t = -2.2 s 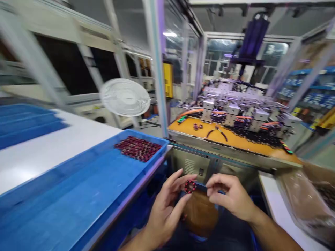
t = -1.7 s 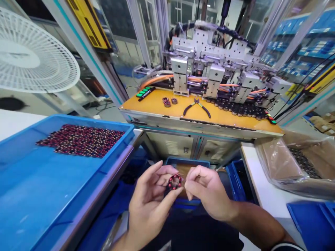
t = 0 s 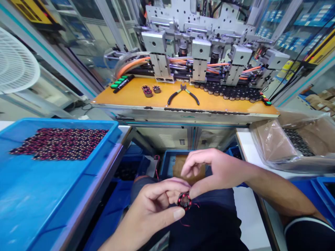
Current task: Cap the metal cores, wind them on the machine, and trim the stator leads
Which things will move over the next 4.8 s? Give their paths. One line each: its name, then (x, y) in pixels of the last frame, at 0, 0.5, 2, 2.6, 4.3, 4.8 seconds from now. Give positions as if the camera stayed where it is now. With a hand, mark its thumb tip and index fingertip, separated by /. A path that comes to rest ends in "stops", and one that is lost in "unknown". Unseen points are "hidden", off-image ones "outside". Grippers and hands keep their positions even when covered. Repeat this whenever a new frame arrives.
red-wired stator ring: (185, 202) (180, 204) (182, 218) (181, 209) (173, 220) (171, 205)
left hand: (186, 211)/(188, 192) (181, 212)/(181, 196) (178, 244)/(189, 207) (184, 230)/(187, 201) outside/(144, 227) (173, 239)/(161, 218)
right hand: (188, 200)/(186, 183) (176, 200)/(187, 196) (196, 222)/(192, 211) (192, 211)/(189, 209) (189, 210)/(191, 216) (188, 197)/(185, 202)

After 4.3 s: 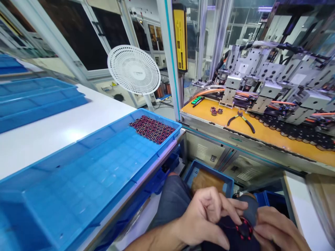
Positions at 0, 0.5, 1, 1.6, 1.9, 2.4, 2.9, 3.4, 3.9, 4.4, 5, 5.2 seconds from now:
red-wired stator ring: (244, 229) (242, 214) (240, 216) (246, 222) (244, 206) (242, 204) (240, 202) (244, 200) (245, 204) (238, 202) (225, 197) (219, 190)
left hand: outside/(218, 218) (243, 245)/(233, 220) (242, 232)/(237, 216) (239, 221)/(245, 229) (242, 221)/(234, 209) (239, 215)/(238, 207) (238, 213)/(232, 203) (240, 218)/(243, 194) (239, 211)/(247, 200) (232, 214)/(244, 208) (217, 207)/(229, 206) (213, 198)/(221, 194)
right hand: (256, 229)/(255, 236) (261, 215)/(256, 219) (257, 224)/(255, 231) (265, 231)/(257, 232) (262, 209)/(258, 212) (254, 209)/(254, 218) (246, 219)/(233, 205) (250, 209)/(248, 203) (256, 212)/(252, 213) (282, 227)/(271, 217) (241, 122)/(245, 124) (224, 121)/(244, 111)

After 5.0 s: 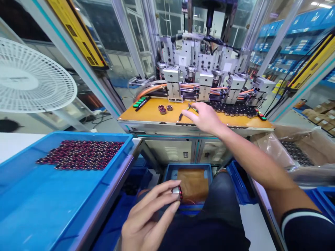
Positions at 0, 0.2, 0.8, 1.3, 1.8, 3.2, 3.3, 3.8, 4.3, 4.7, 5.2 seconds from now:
red-wired stator ring: (177, 192) (171, 188) (173, 188) (177, 192) (178, 195) (177, 192) (175, 190) (178, 192) (178, 197) stops
green and black cutting pliers: (189, 110) (189, 110) (211, 168) (196, 207) (196, 205) (201, 206) (201, 204) (206, 205) (202, 207) (201, 207) (204, 198)
left hand: (172, 206)/(178, 200) (167, 200)/(171, 193) (165, 195)/(170, 189) (170, 198)/(174, 192) (170, 201)/(175, 195) (171, 198)/(176, 190) (171, 196)/(175, 191) (171, 203)/(157, 191) (170, 208)/(159, 191) (171, 208)/(159, 189) (171, 205)/(161, 186)
right hand: (183, 114)/(190, 114) (173, 117)/(190, 102) (211, 178)/(205, 168) (203, 221)/(188, 192) (202, 219)/(188, 192) (200, 219)/(187, 209) (202, 222)/(188, 207) (213, 231)/(197, 196) (211, 234)/(190, 203) (205, 232)/(190, 215) (206, 216)/(197, 206)

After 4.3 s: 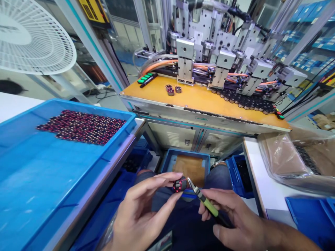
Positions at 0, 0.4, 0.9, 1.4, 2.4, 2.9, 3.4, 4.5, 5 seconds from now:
red-wired stator ring: (180, 185) (181, 186) (180, 184) (127, 197) (54, 139) (53, 138) (50, 137) stops
green and black cutting pliers: (207, 202) (206, 201) (209, 192) (216, 102) (207, 97) (205, 99) (206, 98) (210, 100) (210, 100)
red-wired stator ring: (171, 92) (171, 92) (171, 92) (171, 92) (171, 92) (171, 92) hidden (180, 180) (184, 179)
left hand: (173, 198)/(164, 182) (174, 199)/(164, 179) (174, 194)/(166, 175) (95, 208)/(106, 192) (54, 130)/(49, 129) unknown
right hand: (216, 233)/(195, 197) (209, 229)/(194, 209) (210, 211)/(200, 200) (214, 114)/(212, 98) (206, 100)/(209, 96) (203, 101)/(207, 98) (204, 101)/(207, 98) (206, 189)/(200, 192) (196, 219)/(200, 190)

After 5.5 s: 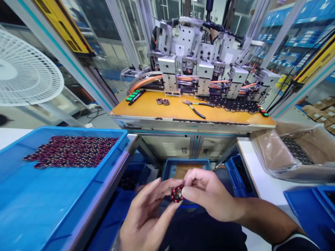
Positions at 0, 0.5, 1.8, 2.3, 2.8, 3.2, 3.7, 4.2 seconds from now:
red-wired stator ring: (177, 194) (181, 196) (182, 214) (182, 222) (181, 233) (177, 232) (177, 230) (182, 216)
left hand: (174, 202)/(158, 180) (180, 204)/(180, 187) (182, 225)/(183, 208) (182, 240)/(185, 212) outside/(187, 223) outside/(182, 229) outside/(183, 223) (183, 241)/(183, 204)
right hand: (181, 197)/(189, 192) (181, 199)/(192, 195) (186, 207)/(187, 209) (191, 218)/(191, 227) (192, 233)/(194, 243) (203, 227)/(198, 218) (191, 239)/(187, 230) (194, 221)/(190, 224)

